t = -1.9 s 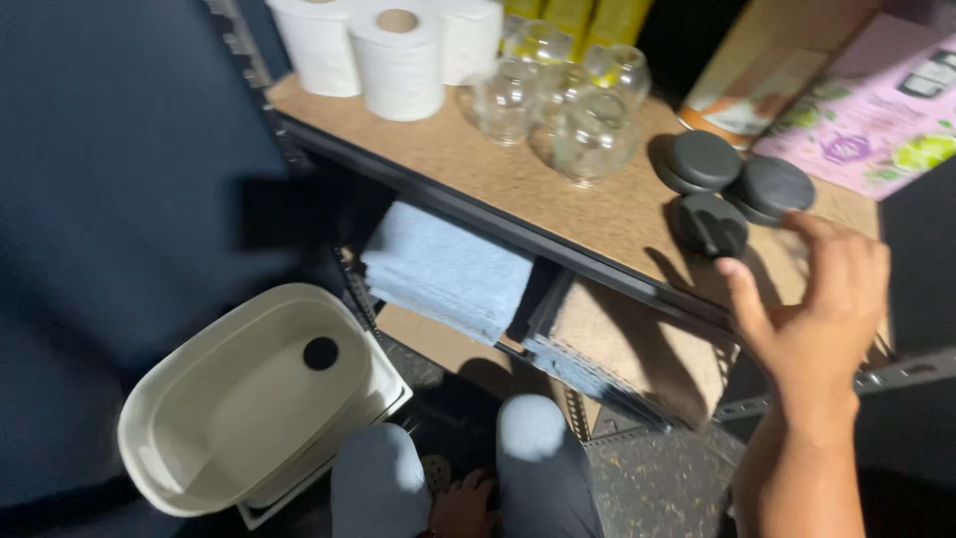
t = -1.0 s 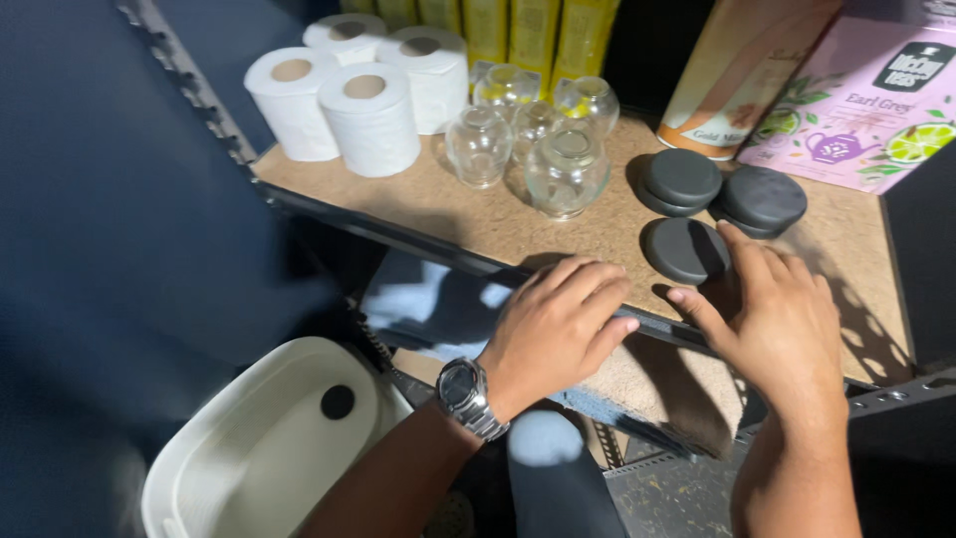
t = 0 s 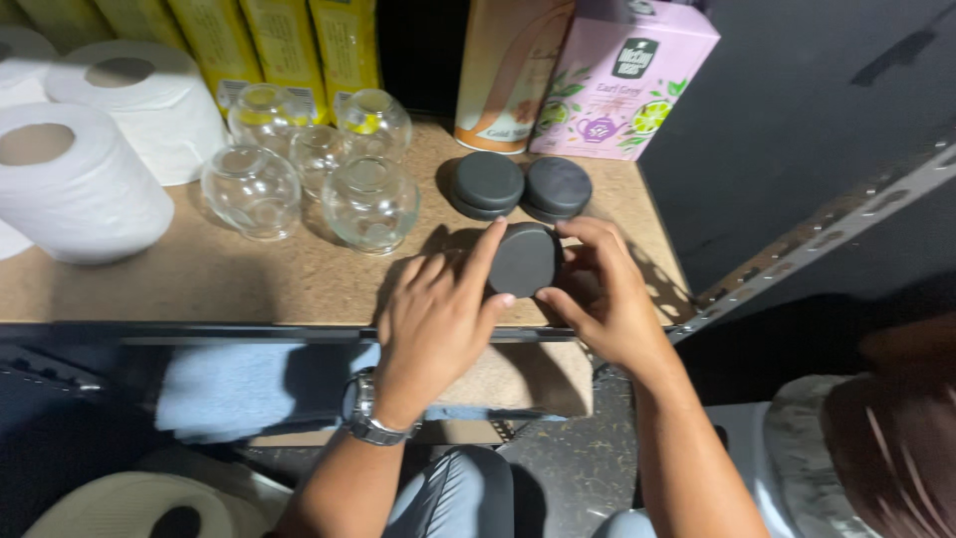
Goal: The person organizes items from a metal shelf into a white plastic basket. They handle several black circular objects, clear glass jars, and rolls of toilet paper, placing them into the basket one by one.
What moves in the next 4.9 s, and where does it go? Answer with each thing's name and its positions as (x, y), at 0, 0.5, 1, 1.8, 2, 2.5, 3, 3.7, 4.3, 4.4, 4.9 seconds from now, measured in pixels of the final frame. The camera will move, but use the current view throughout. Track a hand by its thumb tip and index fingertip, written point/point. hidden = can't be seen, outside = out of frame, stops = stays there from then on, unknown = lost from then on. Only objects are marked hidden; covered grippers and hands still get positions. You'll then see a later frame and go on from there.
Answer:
black round stone: (523, 259) (540, 259) (540, 258) (226, 394) (143, 466) outside (163, 531) (171, 526) stops
black round stone: (557, 184) (557, 184) (557, 184) (557, 184) (557, 184) (557, 184) (557, 184) (557, 184) (568, 185) (566, 186) (556, 232)
left hand: (512, 307)/(503, 219) (512, 306)/(515, 237) (512, 317)/(497, 259) (173, 516)/(113, 504) outside outside outside (241, 489)/(212, 509) (582, 289)/(576, 226) (576, 279)/(557, 220) (568, 274)/(542, 215)
right hand: (544, 299)/(558, 231) (555, 301)/(576, 240) (559, 301)/(587, 231) (234, 448)/(246, 387) (165, 514)/(163, 471) outside outside (267, 509)/(263, 457) (549, 228)/(603, 146) (539, 223)/(602, 149) (546, 294)/(575, 194)

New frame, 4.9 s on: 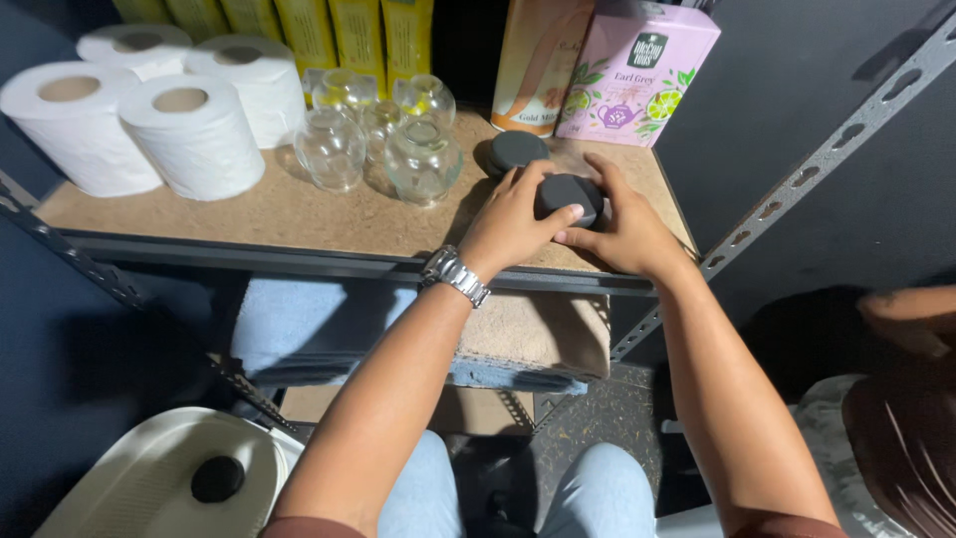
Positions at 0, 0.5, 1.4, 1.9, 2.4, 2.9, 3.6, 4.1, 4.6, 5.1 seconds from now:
black round stone: (569, 197) (578, 199) (247, 396) (176, 475) (206, 489) (216, 485) stops
black round stone: hidden hidden hidden hidden hidden hidden (583, 216) (579, 218) (579, 221) (548, 257)
left hand: (577, 224)/(556, 178) (604, 258)/(577, 167) (237, 448)/(162, 433) (150, 500)/(139, 497) (185, 497)/(172, 504) (166, 505)/(140, 531) (579, 267)/(573, 252) (583, 244)/(583, 187) (562, 241)/(551, 207) (536, 278)/(530, 227)
right hand: (558, 243)/(585, 161) (572, 244)/(599, 156) (227, 456)/(228, 367) (182, 519)/(165, 454) outside/(244, 522) (261, 525)/(221, 487) (567, 237)/(612, 214) (566, 270)/(607, 174) (569, 261)/(591, 197) (577, 252)/(591, 219)

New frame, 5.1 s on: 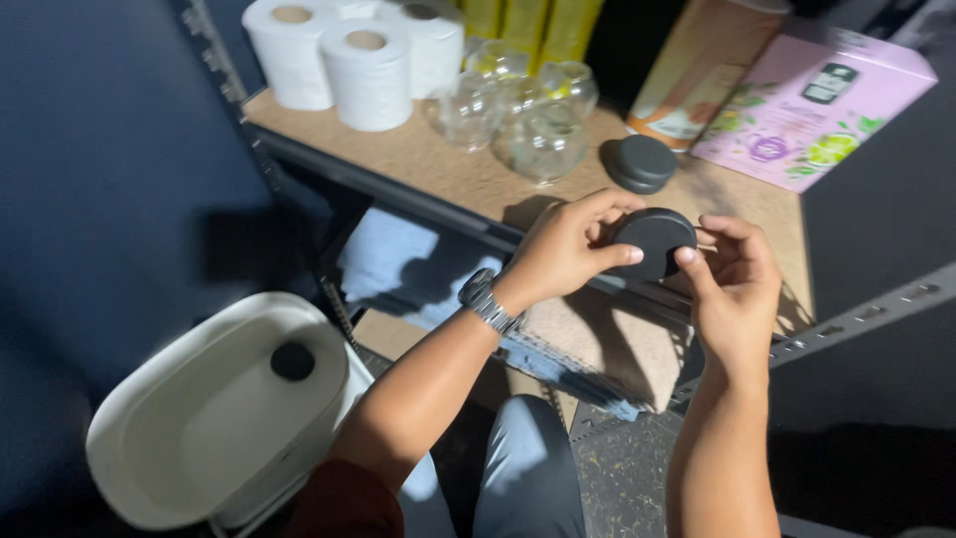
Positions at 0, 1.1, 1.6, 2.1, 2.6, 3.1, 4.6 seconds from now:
black round stone: (654, 244) (276, 371) (283, 370) (283, 364) (286, 363) stops
black round stone: (647, 158) (647, 158) (647, 158) (647, 158) (647, 158) (647, 158) (658, 200)
left hand: (634, 265)/(644, 214) (252, 370)/(242, 374) (267, 367)/(254, 370) (295, 367)/(251, 351) (306, 363)/(254, 347) (394, 319)/(362, 299) (648, 234)/(659, 170)
right hand: (684, 256)/(710, 227) (314, 448)/(309, 411) (318, 449)/(310, 413) (315, 448)/(304, 412) (325, 421)/(310, 399) (583, 247)/(617, 220) (631, 244)/(704, 164)

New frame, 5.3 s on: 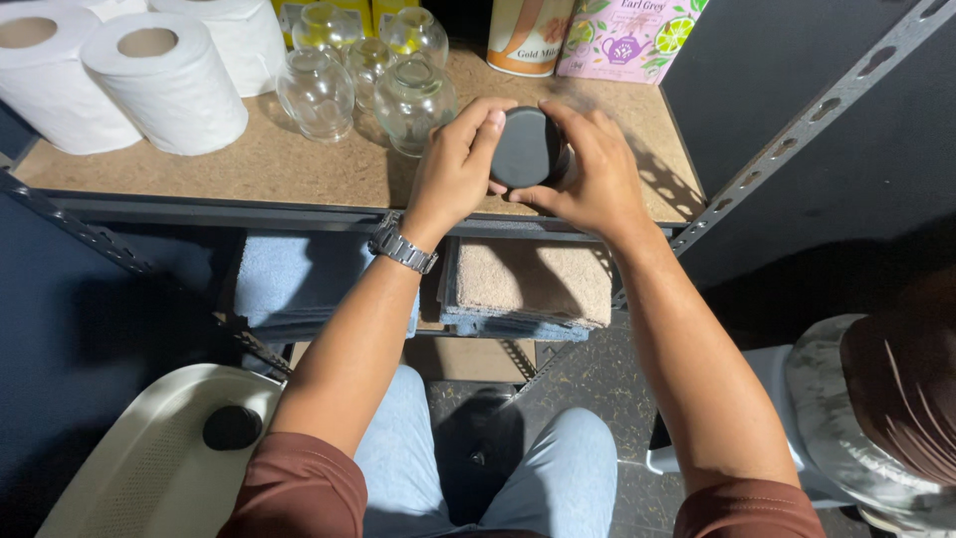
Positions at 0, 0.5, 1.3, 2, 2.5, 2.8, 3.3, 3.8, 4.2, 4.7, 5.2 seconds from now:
black round stone: (524, 146) (523, 149) (532, 161) (274, 300) (168, 421) (200, 437) (203, 431) (224, 423) stops
black round stone: (502, 142) (502, 142) (502, 142) (502, 142) (502, 142) (502, 142) (502, 142) (502, 142) (502, 142) (549, 159) (538, 160)
left hand: (498, 121)/(520, 121) (518, 152)/(526, 120) (527, 155)/(535, 123) (274, 320)/(252, 297) (146, 421)/(156, 420) (187, 449)/(196, 445) (201, 438)/(185, 444) (248, 421)/(168, 413) (304, 363)/(236, 348) (543, 201)/(546, 122) (527, 180)/(537, 132)
right hand: (511, 209)/(547, 114) (525, 178)/(550, 129) (580, 136)/(566, 131) (307, 465)/(341, 264) (361, 422)/(379, 440) outside/(274, 466) (325, 520)/(318, 479) (433, 433)/(423, 399) (442, 288)/(542, 202) (533, 183)/(571, 143) (542, 198)/(552, 136)

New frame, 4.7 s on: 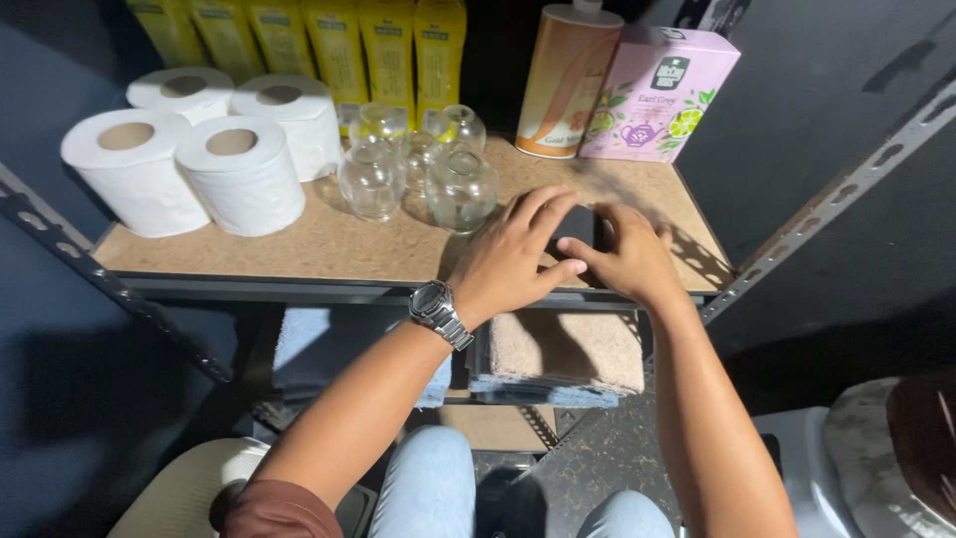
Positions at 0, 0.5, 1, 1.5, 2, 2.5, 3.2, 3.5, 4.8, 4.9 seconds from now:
black round stone: (577, 232) (567, 233) (562, 232) (566, 267) (267, 415) (216, 507) (209, 508) (223, 490) hidden hidden
left hand: (578, 272)/(579, 202) (560, 253)/(566, 210) (555, 262)/(552, 226) (516, 292)/(550, 269) (272, 422)/(259, 404) (204, 518)/(206, 519) (232, 501)/(195, 513) (262, 484)/(192, 503) (423, 183)/(428, 143) (430, 175)/(442, 134)
right hand: (562, 254)/(594, 216) (572, 268)/(579, 212) (618, 280)/(730, 230) (567, 352)/(689, 305) (388, 446)/(411, 367) outside/(314, 496) outside/(358, 517) outside/(385, 530) (466, 237)/(488, 168) (456, 238)/(476, 157)

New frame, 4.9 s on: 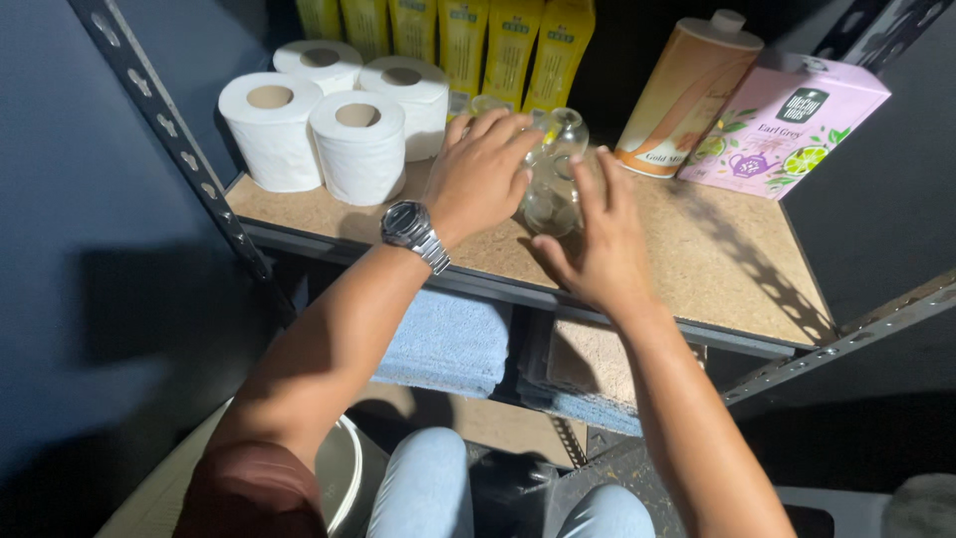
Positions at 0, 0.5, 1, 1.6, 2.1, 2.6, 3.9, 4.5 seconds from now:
large clear glass jar: (553, 197) (611, 185) (638, 183) (618, 191) stops
small clear glass jar: hidden (548, 163) (553, 201) (406, 342) (258, 475) (292, 457) hidden hidden
left hand: (524, 177)/(545, 138) (539, 203)/(542, 155) (557, 239)/(565, 167) (426, 378)/(412, 304) (291, 477)/(258, 466) (316, 478)/(306, 440) (444, 296)/(425, 253) (485, 250)/(445, 161)
right hand: (539, 245)/(579, 167) (580, 230)/(630, 161) (552, 252)/(589, 171) (400, 383)/(435, 309) outside/(309, 517) outside/(325, 534) (461, 293)/(484, 248) (493, 259)/(534, 208)

